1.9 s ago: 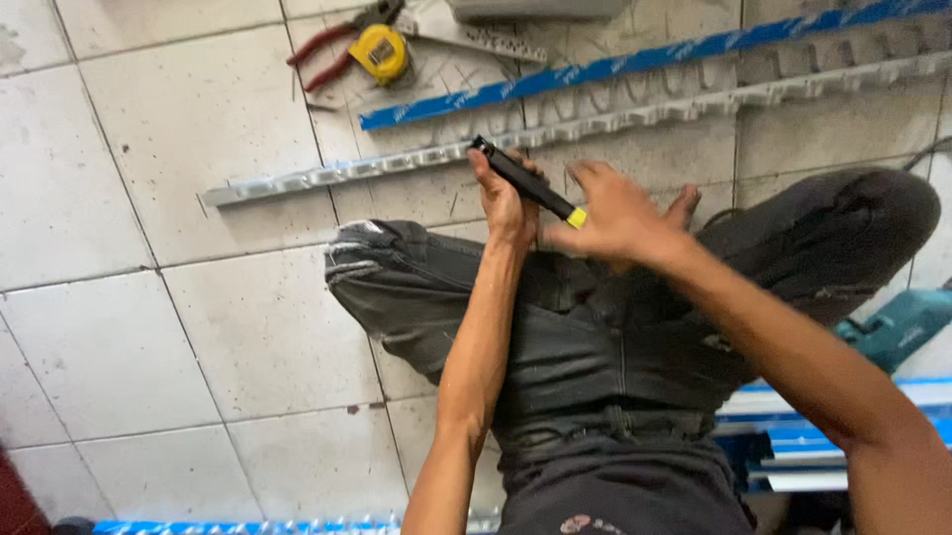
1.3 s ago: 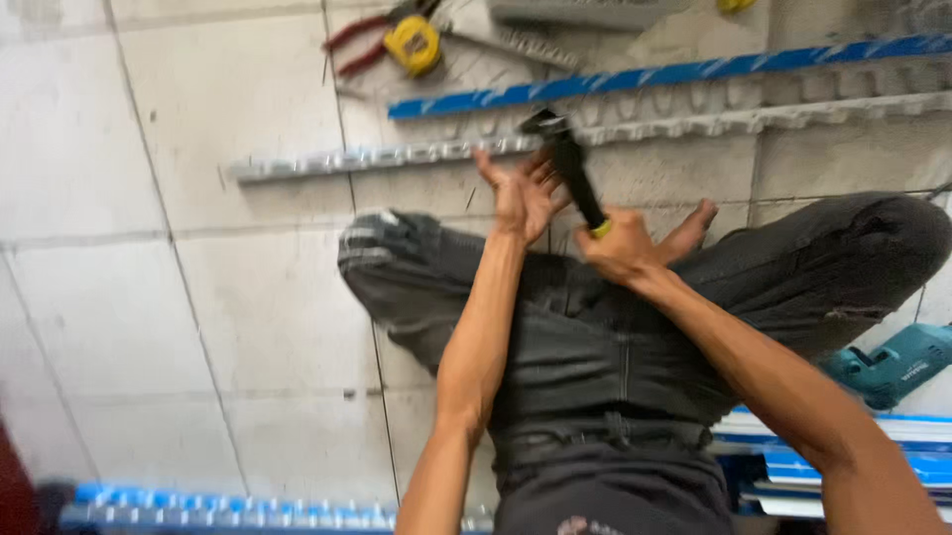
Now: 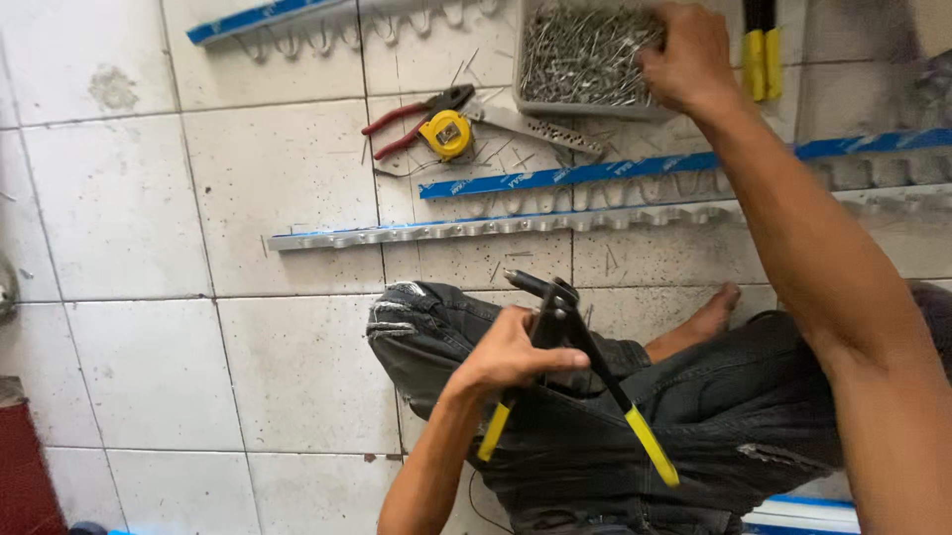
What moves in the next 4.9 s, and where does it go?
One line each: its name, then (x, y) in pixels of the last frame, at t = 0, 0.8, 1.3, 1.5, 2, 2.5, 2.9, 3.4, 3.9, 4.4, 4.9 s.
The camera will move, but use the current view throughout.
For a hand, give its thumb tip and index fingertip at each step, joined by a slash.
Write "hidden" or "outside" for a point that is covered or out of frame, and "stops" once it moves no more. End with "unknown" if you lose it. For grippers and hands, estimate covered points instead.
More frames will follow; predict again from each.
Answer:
black hand riveter with yellow grips: (565, 345) (581, 359) (687, 317) (642, 282) (608, 258) (569, 265) (577, 259) (584, 260) (584, 266) (595, 283) (586, 260)
long silver aluminium hook rail: (625, 217) (625, 217) (625, 217) (643, 210) (616, 211) stops
left hand: (587, 361)/(574, 355) (605, 380)/(581, 354) (594, 263)/(579, 215) (549, 236)/(551, 211) (553, 228)/(551, 219) (552, 220)/(604, 251) (536, 229)/(577, 248) (540, 229)/(583, 244) (533, 234)/(579, 246) (536, 234)/(580, 246) (511, 231)/(585, 236)
right hand: (640, 47)/(637, 9) (646, 448)/(647, 382) (629, 358)/(622, 335) (628, 307)/(638, 276) (610, 289)/(616, 260) (589, 307)/(582, 225) (584, 304)/(603, 303) (593, 316)/(614, 303) (587, 334)/(611, 303) (609, 316)/(625, 320) (598, 300)/(612, 302)

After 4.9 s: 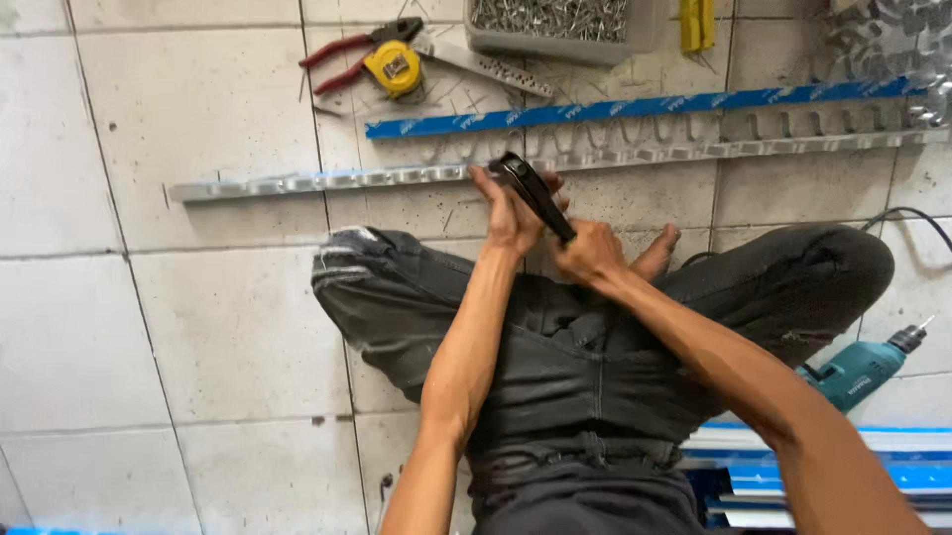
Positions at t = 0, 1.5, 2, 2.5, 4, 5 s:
black hand riveter with yellow grips: (541, 201) (554, 267) (516, 253) (531, 278) (537, 195) (554, 224)
long silver aluminium hook rail: (562, 162) (562, 162) (562, 162) (562, 162) (532, 170) (538, 167)
left hand: (468, 170)/(541, 172) (573, 277)/(556, 269) (544, 265)/(513, 250) (585, 283)/(538, 270) (486, 181)/(487, 164) (493, 172)/(538, 187)
right hand: (552, 243)/(565, 245) outside (602, 235)/(606, 214) (609, 310)/(623, 198) (544, 230)/(539, 189) (550, 261)/(573, 266)

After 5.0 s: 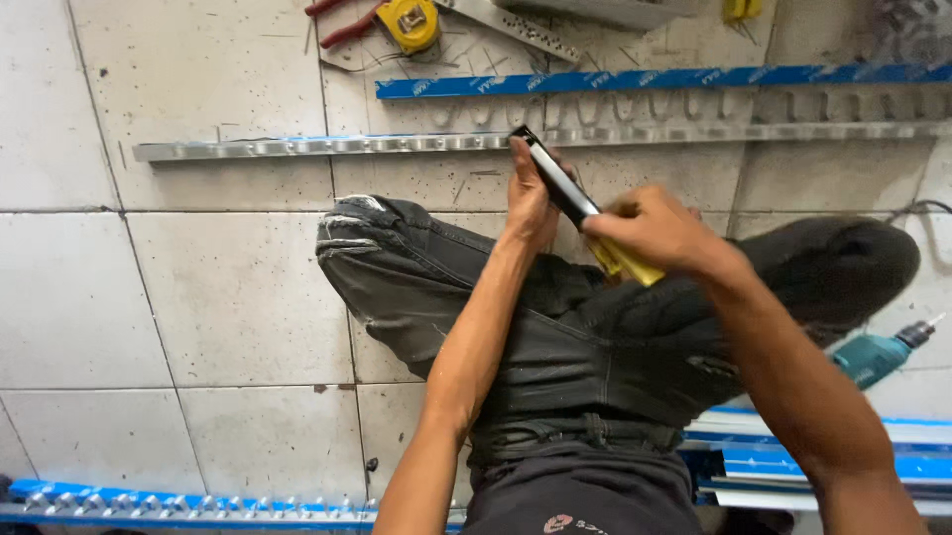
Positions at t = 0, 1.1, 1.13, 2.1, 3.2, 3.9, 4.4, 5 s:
black hand riveter with yellow grips: (571, 198) (557, 186) (559, 185) (602, 195) (570, 223) (575, 273) (671, 253) (608, 191)
small silver blind rivet: hidden hidden hidden hidden hidden (694, 275) (578, 184) (548, 134)
left hand: (509, 139)/(556, 156) (511, 138)/(555, 160) (512, 138)/(556, 160) (538, 154)/(619, 150) (602, 231)/(573, 227) (599, 276)/(585, 257) (722, 259)/(696, 209) (550, 143)/(537, 126)
right hand: (566, 237)/(588, 243) (566, 239)/(581, 232) (570, 242)/(588, 235) (584, 242)/(599, 264) (636, 16)/(663, 28) (695, 270)/(712, 263) (650, 322)/(655, 208) (590, 205)/(600, 183)

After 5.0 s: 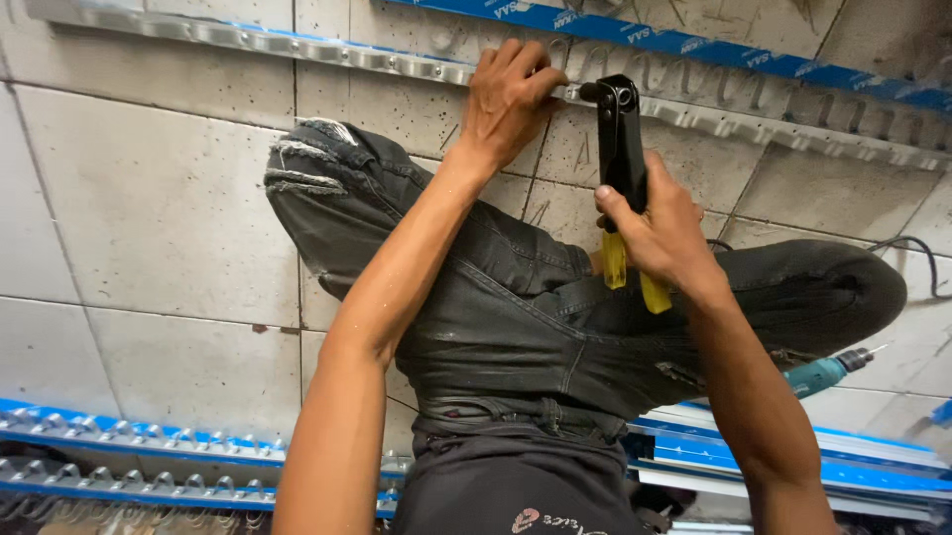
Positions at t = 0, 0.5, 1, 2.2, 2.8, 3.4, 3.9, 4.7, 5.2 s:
black hand riveter with yellow grips: (625, 175) (610, 159) (573, 145) (580, 148) (582, 140) (576, 150) (625, 181) (548, 226) (541, 245)
long silver aluminium hook rail: (558, 88) (553, 88) (535, 77) stops
left hand: (567, 100)/(559, 77) (543, 72)/(542, 76) (536, 102)/(550, 109) (549, 90)/(589, 123) (543, 79)/(586, 120) (508, 62)/(598, 94) (667, 178)/(650, 186) (580, 244)/(551, 211) (565, 258)/(555, 224)
right hand: (602, 189)/(617, 163) (594, 183)/(602, 156) (559, 166)/(602, 72) (574, 209)/(589, 216) (573, 209)/(597, 214) (567, 210)/(586, 205) (595, 257)/(595, 232) outside (678, 272)/(692, 257)

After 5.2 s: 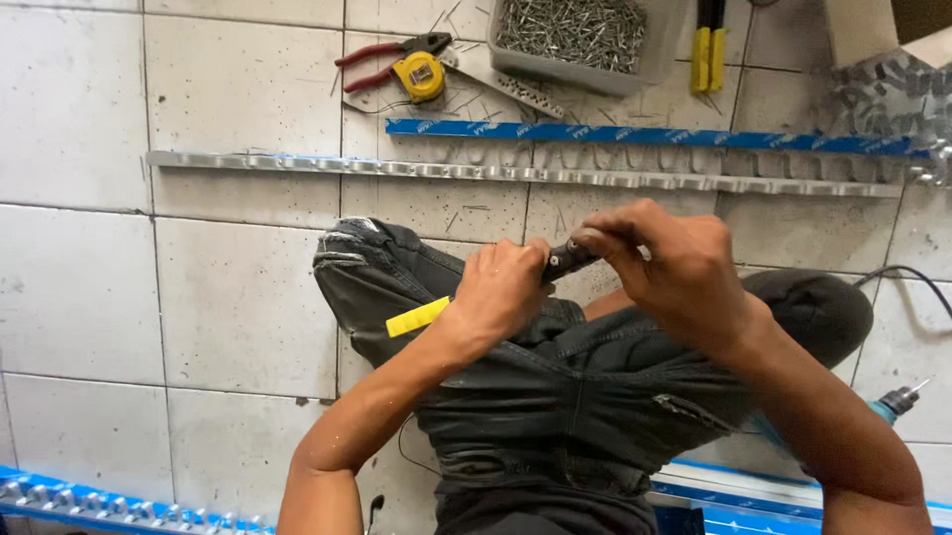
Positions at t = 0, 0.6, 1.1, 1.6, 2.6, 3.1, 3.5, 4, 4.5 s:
black hand riveter with yellow grips: (524, 276) (574, 264) (598, 211) (596, 207) (530, 199) (543, 216) (533, 219) stops
long silver aluminium hook rail: (535, 175) (535, 175) (529, 170) (502, 167) (444, 159) stops
small silver blind rivet: (518, 76) (511, 223) (537, 165) hidden hidden hidden hidden hidden hidden
left hand: (545, 286)/(532, 259) (611, 277)/(598, 244) (536, 170)/(537, 156) (528, 165)/(538, 160) (493, 168)/(521, 181) (503, 169)/(542, 194) (493, 174)/(537, 195) (494, 170)/(539, 193) (489, 177)/(531, 206)
right hand: (585, 240)/(592, 228) (574, 315)/(621, 230) (593, 234)/(604, 209) (591, 228)/(601, 208) (538, 230)/(550, 161) (546, 262)/(561, 259) (537, 277)/(556, 269) (539, 260)/(570, 230) (552, 273)/(574, 272)

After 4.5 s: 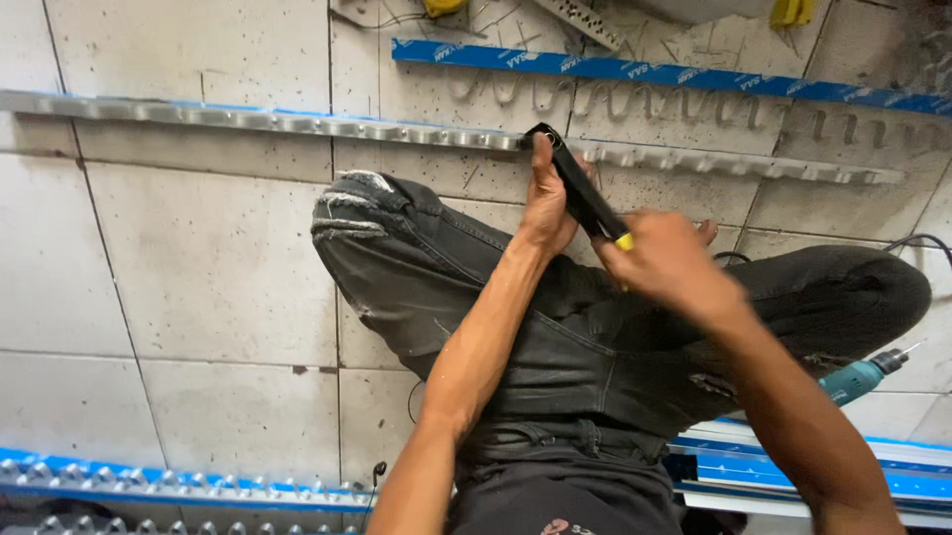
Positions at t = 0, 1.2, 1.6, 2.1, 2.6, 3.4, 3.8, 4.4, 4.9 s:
black hand riveter with yellow grips: (580, 193) (568, 195) (567, 184) (577, 180) (604, 194) (593, 193) (582, 185) (580, 187) (594, 205)
long silver aluminium hook rail: (476, 138) (476, 138) (476, 138) (550, 139) (575, 136) (536, 135) stops
left hand: (528, 136)/(576, 175) (518, 139)/(577, 172) (521, 138)/(580, 167) (518, 138)/(522, 127) (533, 146)/(537, 132) (558, 141)/(596, 167) (544, 140)/(588, 170) (532, 145)/(583, 168) (533, 144)/(585, 167)
right hand: (595, 256)/(615, 252) (587, 252)/(601, 251) (564, 233)/(580, 239) (579, 230)/(594, 244) (573, 239)/(596, 256) (598, 258)/(621, 258) (580, 242)/(593, 232) (580, 255)/(590, 245) (586, 266)/(612, 244)

